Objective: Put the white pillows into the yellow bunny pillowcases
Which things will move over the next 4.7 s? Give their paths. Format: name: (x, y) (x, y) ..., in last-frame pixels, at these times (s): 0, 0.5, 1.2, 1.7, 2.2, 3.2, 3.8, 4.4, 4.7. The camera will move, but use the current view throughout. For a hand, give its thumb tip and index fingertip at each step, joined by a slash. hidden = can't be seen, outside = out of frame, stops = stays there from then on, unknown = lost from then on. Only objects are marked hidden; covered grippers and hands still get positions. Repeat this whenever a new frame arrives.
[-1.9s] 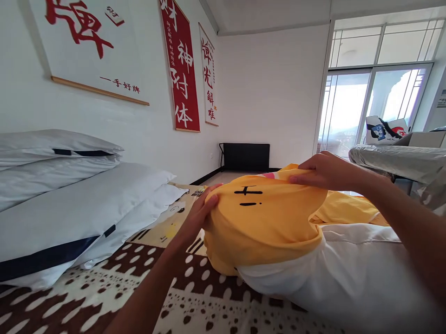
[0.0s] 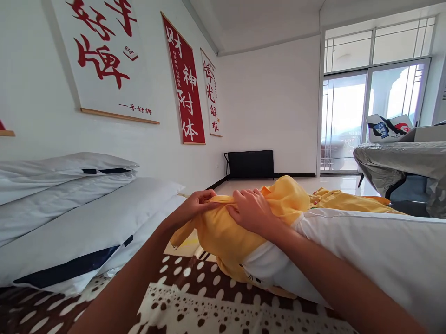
white pillow: (355, 250) (344, 238) (336, 231) (341, 225) (336, 227) (346, 231) (335, 241) stops
yellow bunny pillowcase: (240, 230) (245, 220) (249, 216) (249, 215) (240, 219) (243, 220) (248, 234) (246, 238) (246, 241)
left hand: (221, 204)/(217, 205) (228, 193)/(222, 194) (223, 179)/(226, 188) (230, 202)/(229, 201) (212, 202)/(215, 210) (221, 198)/(224, 206) (209, 210)/(210, 212) (214, 214)/(212, 203) (214, 201)/(217, 205)
right hand: (231, 206)/(236, 205) (253, 179)/(258, 193) (267, 178)/(271, 191) (275, 181)/(273, 183) (251, 207)/(250, 210) (264, 199)/(257, 196) (230, 193)/(236, 205) (231, 203)/(240, 210) (228, 211)/(232, 217)

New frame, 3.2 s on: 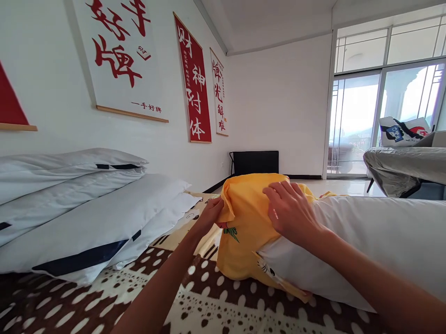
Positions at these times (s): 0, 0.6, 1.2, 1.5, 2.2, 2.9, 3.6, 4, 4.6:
white pillow: (362, 241) (350, 252) (352, 251) (350, 253) (355, 256) (352, 256) (347, 251) (357, 251) (369, 272)
yellow bunny pillowcase: (251, 223) (256, 237) (255, 242) (255, 245) (255, 241) (258, 246) (253, 242) (256, 238) (269, 238)
left hand: (229, 199)/(231, 206) (217, 210)/(218, 212) (223, 215)/(220, 204) (223, 202)/(226, 206) (223, 244)/(220, 250) (210, 220)/(211, 225) (212, 208)/(202, 188) (224, 201)/(223, 202) (256, 199)/(251, 198)
right hand: (273, 202)/(266, 199) (239, 195)/(245, 206) (240, 204)/(249, 213) (236, 213)/(240, 219) (238, 200)/(243, 209) (229, 217)/(227, 215) (250, 201)/(254, 209) (257, 202)/(261, 210) (288, 186)/(300, 197)

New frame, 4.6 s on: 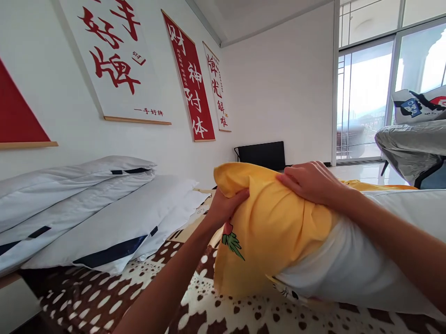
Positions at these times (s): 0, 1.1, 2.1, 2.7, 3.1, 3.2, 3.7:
white pillow: (362, 255) (352, 226) (340, 230) (322, 250) (329, 252) (329, 253) (338, 253)
yellow bunny pillowcase: (265, 227) (249, 230) (249, 236) (245, 236) (249, 237) (250, 237) (245, 240)
left hand: (250, 191)/(246, 190) (230, 208)/(227, 199) (216, 216)/(211, 218) unknown
right hand: (282, 176)/(296, 185) (269, 209)/(274, 215) (224, 196)/(233, 203) (229, 196)/(247, 199) (247, 190)/(256, 198) (250, 189)/(255, 196) (257, 210)/(264, 214)

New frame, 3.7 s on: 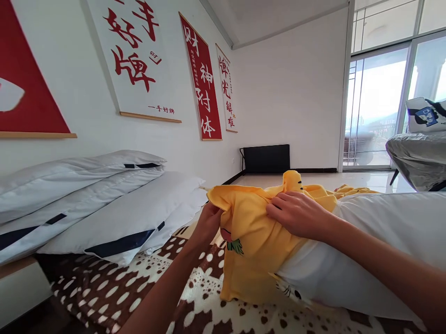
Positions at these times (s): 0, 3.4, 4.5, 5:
white pillow: (359, 260) (370, 279) (374, 302) (343, 281)
yellow bunny pillowcase: (259, 239) (242, 226) (293, 218) (290, 218)
left hand: (232, 206)/(235, 204) (208, 188)/(208, 185) (298, 257)/(296, 245) (288, 250)/(294, 254)
right hand: (272, 211)/(278, 215) (321, 182)/(310, 181) (298, 200)/(300, 199) (355, 225)/(359, 230)

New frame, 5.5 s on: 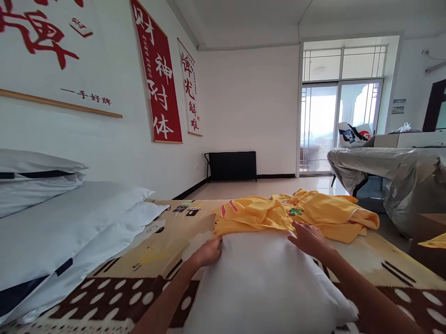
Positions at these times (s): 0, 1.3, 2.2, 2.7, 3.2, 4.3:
white pillow: (261, 278) (264, 251) stops
yellow bunny pillowcase: (254, 215) (250, 222) (252, 218) (254, 228) (256, 233) (256, 235)
right hand: (290, 237)/(291, 231) (236, 289)/(233, 296) (295, 227)/(290, 228) (300, 247)/(291, 242) (294, 233)/(298, 238) (285, 227)/(289, 233)

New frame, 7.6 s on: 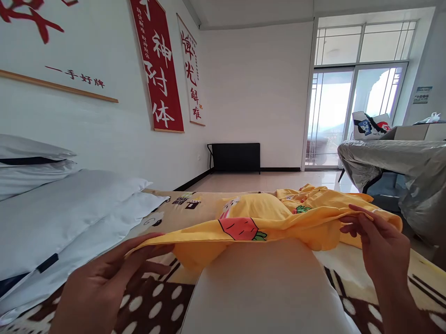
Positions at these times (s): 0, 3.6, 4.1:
white pillow: (265, 283) hidden (273, 262)
yellow bunny pillowcase: (258, 223) (246, 202) (246, 202)

